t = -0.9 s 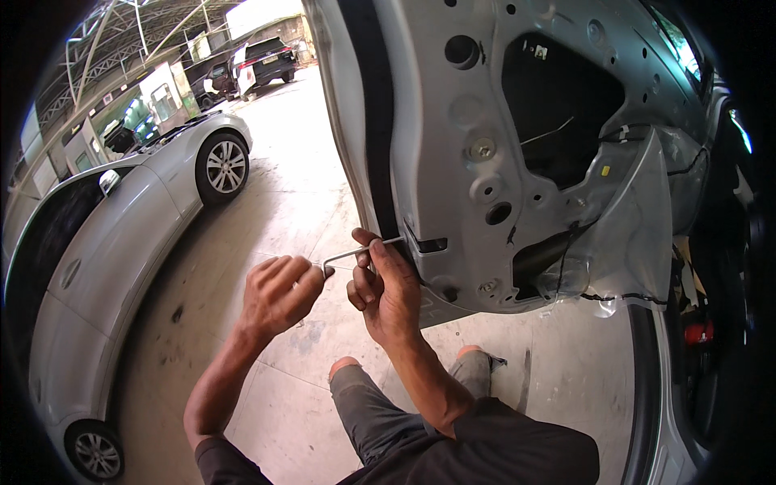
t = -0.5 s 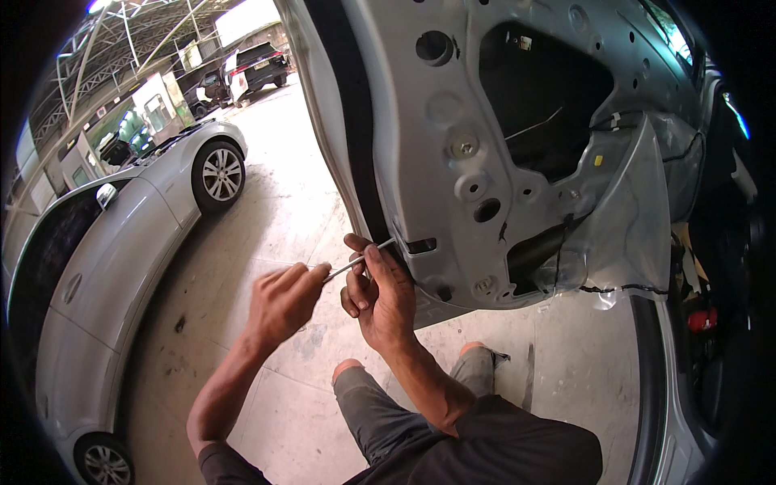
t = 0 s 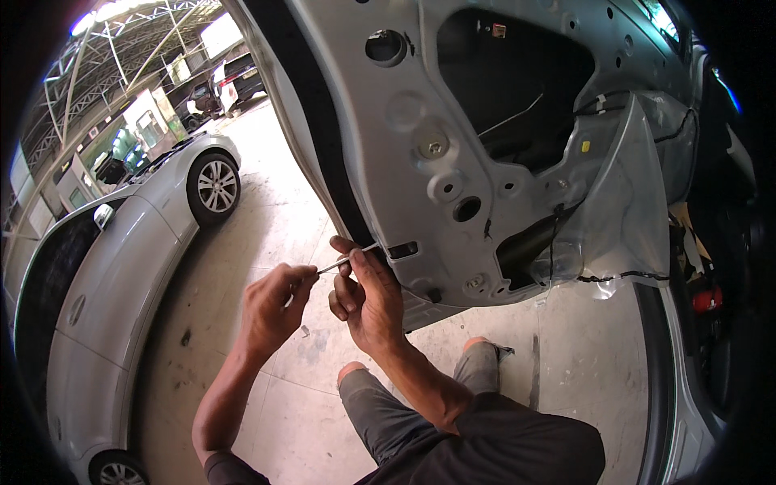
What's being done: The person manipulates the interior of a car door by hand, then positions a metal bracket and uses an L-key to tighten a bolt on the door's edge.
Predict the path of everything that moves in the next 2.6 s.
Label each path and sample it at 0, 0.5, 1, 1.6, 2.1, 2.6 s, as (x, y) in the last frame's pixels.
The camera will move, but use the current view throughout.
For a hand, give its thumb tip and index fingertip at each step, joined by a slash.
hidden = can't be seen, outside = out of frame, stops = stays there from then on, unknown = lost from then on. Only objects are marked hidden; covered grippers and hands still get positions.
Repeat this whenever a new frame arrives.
left hand: (318, 278)/(309, 265) (330, 313)/(316, 266) (313, 286)/(304, 273) (305, 272)/(307, 280) (311, 267)/(308, 271) (344, 282)/(345, 298)
right hand: (362, 252)/(335, 244) (368, 254)/(338, 249) (360, 258)/(338, 253) (365, 255)/(338, 248) (375, 249)/(344, 243) (367, 332)/(360, 318)

